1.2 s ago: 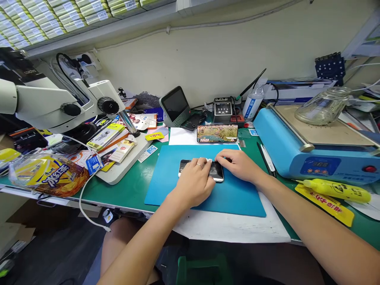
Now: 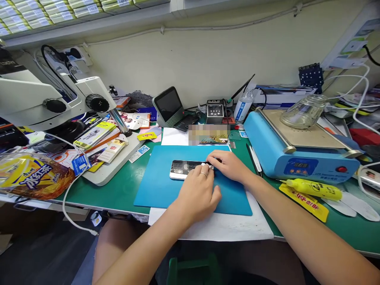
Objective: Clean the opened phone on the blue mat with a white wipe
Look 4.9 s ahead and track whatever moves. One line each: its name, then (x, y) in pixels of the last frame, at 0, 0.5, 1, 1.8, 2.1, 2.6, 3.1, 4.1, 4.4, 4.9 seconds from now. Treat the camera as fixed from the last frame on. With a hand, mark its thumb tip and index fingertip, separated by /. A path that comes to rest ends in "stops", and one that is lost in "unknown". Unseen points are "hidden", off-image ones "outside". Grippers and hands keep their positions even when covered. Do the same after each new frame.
white wipe: (208, 165) (202, 162) (198, 162) (205, 172) (186, 158) (180, 160) (178, 159) (197, 174) (176, 158) (209, 165)
left hand: (216, 183)/(213, 171) (210, 180)/(209, 167) (205, 177)/(206, 170) (214, 198)/(211, 175) (198, 177)/(193, 160) (195, 178)/(188, 163) (195, 176)/(185, 160) (218, 207)/(204, 177) (192, 180)/(181, 160) (229, 197)/(213, 167)

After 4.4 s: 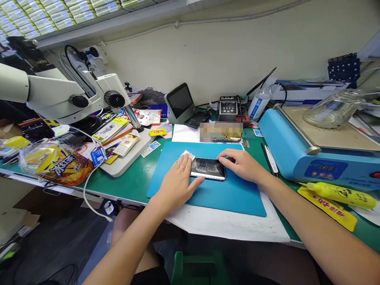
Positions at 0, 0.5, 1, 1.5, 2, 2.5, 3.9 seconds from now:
white wipe: (188, 155) (222, 164) (179, 164) (170, 166) hidden hidden (184, 160)
clear glass screen protector: (205, 168) (205, 168) (191, 168) (187, 166) (186, 163) (186, 163) (255, 175)
left hand: (204, 178)/(193, 157) (243, 197)/(226, 166) (177, 170)/(179, 169) (172, 167)/(175, 163) (183, 176)/(185, 164) (185, 178)/(187, 163) (179, 163)/(182, 164)
right hand: (219, 158)/(217, 162) (221, 156)/(216, 157) (189, 171)/(186, 161) (177, 174)/(183, 161) (179, 171)/(184, 161) (177, 168)/(185, 161) (269, 190)/(275, 171)

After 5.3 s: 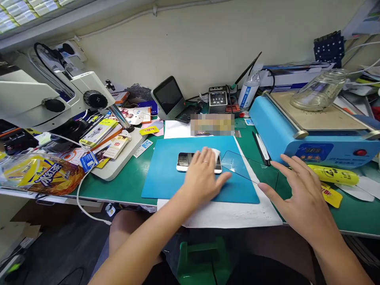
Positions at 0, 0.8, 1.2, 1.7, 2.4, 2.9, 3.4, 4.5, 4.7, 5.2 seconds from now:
white wipe: (216, 155) (183, 155) (191, 160) (219, 161) (209, 158) (211, 163) (222, 162) (193, 155) (218, 161) (195, 155)
left hand: (230, 174)/(213, 152) (196, 170)/(185, 152) (205, 176)/(194, 156) (241, 182)/(220, 156) (229, 178)/(211, 154) (227, 185)/(210, 158) (249, 190)/(224, 159) (214, 174)/(194, 151) (244, 184)/(219, 154) (212, 168)/(198, 149)

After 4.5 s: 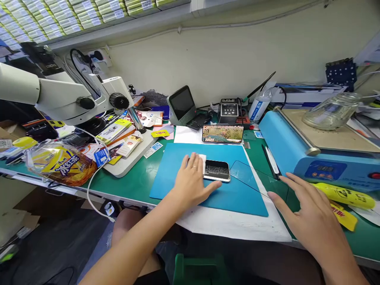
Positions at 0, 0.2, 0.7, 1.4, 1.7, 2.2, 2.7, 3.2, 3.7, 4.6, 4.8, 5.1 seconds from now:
white wipe: (202, 162) (228, 170) (204, 162) (219, 178) (176, 165) hidden hidden hidden hidden hidden hidden hidden
clear glass screen protector: (259, 180) (259, 180) (256, 178) (248, 175) (254, 161) (217, 162) (212, 166) (208, 169) stops
left hand: (223, 182)/(203, 158) (253, 196)/(228, 163) (221, 176)/(207, 157) (209, 182)/(214, 189) (175, 165)/(178, 166) (202, 179)/(203, 151) (196, 174)/(200, 153) (194, 176)/(197, 155) (194, 176)/(197, 156) (194, 175)/(197, 159) stops
right hand: (272, 192)/(276, 175) (270, 193)/(276, 176) (261, 191)/(269, 174) (241, 181)/(242, 160) (247, 170)/(242, 143) (223, 169)/(231, 148) (217, 175)/(224, 158) (217, 180)/(216, 162) (218, 180)/(216, 163) (217, 155)/(220, 149) (217, 152)/(219, 147) (217, 152)/(221, 150)

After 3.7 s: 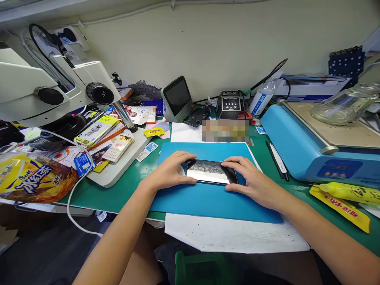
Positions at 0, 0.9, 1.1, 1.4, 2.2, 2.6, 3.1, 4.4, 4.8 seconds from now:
right hand: (225, 184)/(220, 164) (222, 155)/(223, 147) (221, 151)/(222, 146) (222, 151)/(224, 149) (223, 153)/(225, 154) (224, 154)/(224, 153) (228, 147)/(228, 144) (226, 150)/(224, 151) (226, 149)/(222, 144)

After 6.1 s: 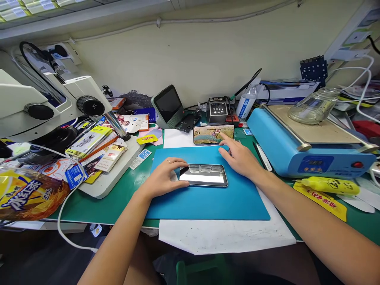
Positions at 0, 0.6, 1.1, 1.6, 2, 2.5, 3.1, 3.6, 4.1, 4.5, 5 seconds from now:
right hand: (219, 148)/(216, 140) (207, 154)/(202, 139) (203, 148)/(199, 132) (229, 145)/(227, 145) (228, 146)/(226, 147) (228, 148)/(223, 148) (226, 150)/(224, 153) (227, 149)/(226, 145) (227, 149)/(223, 147) (226, 150)/(223, 149) (227, 148)/(227, 133)

